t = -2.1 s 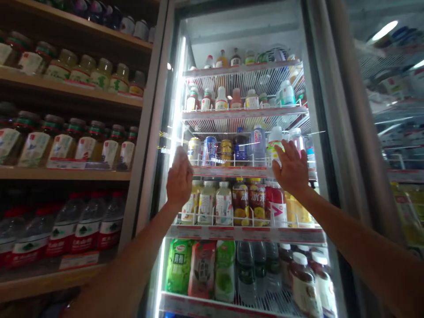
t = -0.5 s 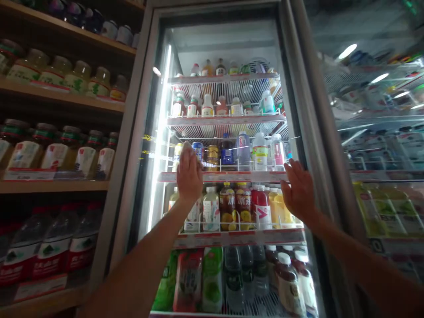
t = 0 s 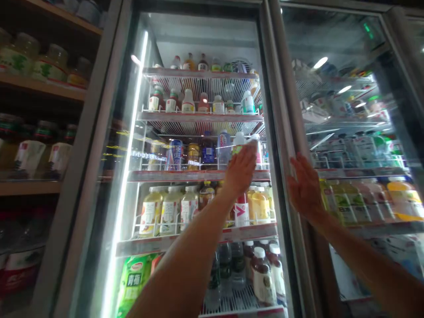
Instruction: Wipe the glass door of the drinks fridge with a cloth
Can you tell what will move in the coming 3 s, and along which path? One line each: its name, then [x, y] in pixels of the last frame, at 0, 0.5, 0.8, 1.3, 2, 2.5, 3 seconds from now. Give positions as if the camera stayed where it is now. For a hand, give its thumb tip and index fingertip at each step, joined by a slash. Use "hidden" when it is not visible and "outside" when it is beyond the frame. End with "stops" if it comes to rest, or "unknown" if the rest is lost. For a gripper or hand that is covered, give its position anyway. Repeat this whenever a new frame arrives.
small pale cloth: [252, 143] [236, 183] [205, 174] [201, 229] [175, 230] [110, 231] [118, 247]
left hand: [250, 172]/[255, 161] [227, 202]/[237, 190] [208, 209]/[214, 194] [186, 241]/[199, 230] [159, 247]/[167, 233] [135, 258]/[137, 239] [135, 275]/[136, 256]
right hand: [288, 178]/[289, 158] [274, 191]/[276, 171] [255, 197]/[255, 178] [248, 206]/[246, 189] [228, 220]/[222, 205] stops

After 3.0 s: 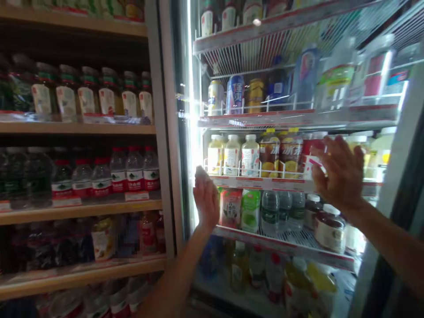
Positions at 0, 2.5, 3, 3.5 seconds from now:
small pale cloth: [201, 174] hidden [209, 159] [225, 155]

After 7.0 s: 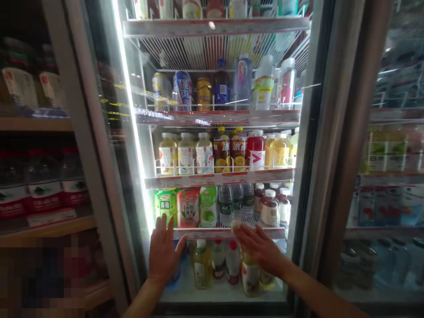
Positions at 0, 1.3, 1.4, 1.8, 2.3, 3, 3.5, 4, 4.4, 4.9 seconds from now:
small pale cloth: [238, 227] [136, 216] [136, 242] [182, 226] [253, 186] [295, 227] [298, 195] [247, 196] [218, 221] [233, 184]
left hand: [183, 233]/[172, 217] [107, 283]/[104, 258] [114, 277]/[111, 254] [156, 249]/[152, 229] [198, 230]/[198, 211] [223, 231]/[228, 216] [218, 236]/[225, 221] [202, 234]/[205, 218] [200, 235]/[203, 217] [195, 236]/[198, 218]
right hand: [249, 228]/[236, 219] [148, 248]/[131, 242] [152, 251]/[135, 247] [196, 230]/[180, 225] [252, 217]/[245, 205] [291, 237]/[290, 221] [286, 221]/[290, 206] [252, 219]/[244, 206] [235, 219]/[223, 210] [233, 209]/[224, 198]

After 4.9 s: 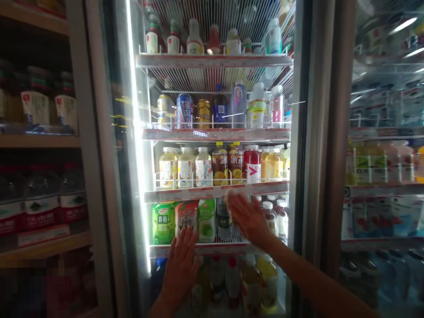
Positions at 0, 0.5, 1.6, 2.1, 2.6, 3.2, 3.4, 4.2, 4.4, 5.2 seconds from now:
small pale cloth: [232, 198] [240, 195] [222, 213] [237, 170] [214, 188] [180, 183] [211, 191] [201, 196] [137, 195] [141, 176]
left hand: [195, 253]/[198, 233] [200, 244]/[202, 225] [202, 242]/[203, 223] [200, 244]/[200, 225] [219, 213]/[212, 192] [199, 204]/[197, 190] [205, 206]/[207, 191] [191, 211]/[191, 195] [175, 208]/[165, 194] [172, 192]/[163, 176]
right hand: [232, 223]/[224, 212] [247, 211]/[240, 197] [240, 214]/[228, 201] [230, 204]/[224, 189] [219, 212]/[222, 191] [260, 199]/[261, 184] [259, 199]/[260, 183] [262, 202]/[260, 187] stops

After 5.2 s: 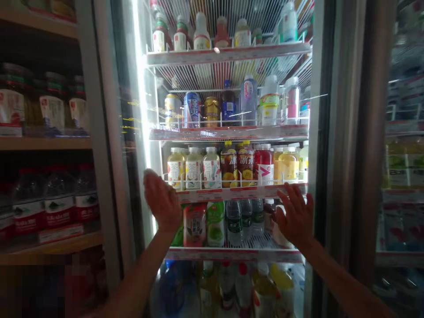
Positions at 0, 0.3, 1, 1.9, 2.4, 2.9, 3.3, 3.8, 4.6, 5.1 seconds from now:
small pale cloth: [150, 177] [132, 180] [190, 173] [247, 202] [239, 206] [287, 184] [325, 243] [296, 269] [221, 179] [215, 187]
left hand: [181, 194]/[172, 177] [175, 192]/[164, 174] [201, 195]/[203, 179] [234, 222]/[245, 208] [233, 230]/[245, 218] [275, 209]/[286, 196] [311, 251]/[325, 240] [286, 275]/[299, 272] [223, 213]/[234, 202] [204, 204]/[215, 193]
right hand: [278, 207]/[278, 191] [279, 208]/[278, 192] [279, 208]/[279, 192] [280, 208]/[278, 192] [282, 209]/[279, 193] [342, 233]/[347, 211] [368, 247]/[376, 225] [355, 249]/[356, 226] [285, 215]/[284, 198] [276, 210]/[274, 195]

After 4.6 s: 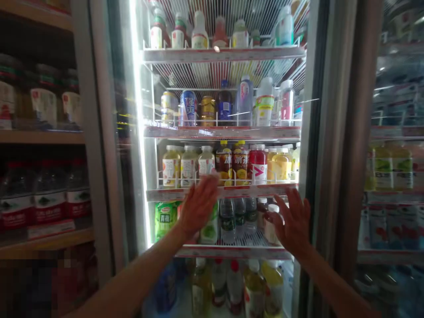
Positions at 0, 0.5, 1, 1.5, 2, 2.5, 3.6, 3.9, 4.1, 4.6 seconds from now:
small pale cloth: [213, 178] [207, 187] [130, 170] [168, 157] [183, 151] [160, 138] [270, 167] [307, 163] [316, 157] [288, 213]
left hand: [215, 212]/[225, 202] [196, 203]/[207, 192] [159, 190]/[153, 173] [178, 176]/[173, 159] [186, 172]/[187, 153] [186, 162]/[181, 143] [251, 172]/[268, 160] [286, 165]/[302, 156] [299, 184]/[312, 174] [270, 232]/[281, 223]
right hand: [274, 215]/[273, 198] [266, 210]/[264, 195] [266, 210]/[264, 194] [264, 209]/[263, 195] [265, 209]/[263, 195] [265, 209]/[263, 196] [288, 216]/[287, 199] [327, 223]/[333, 204] [340, 222]/[351, 201] [314, 225]/[316, 206]

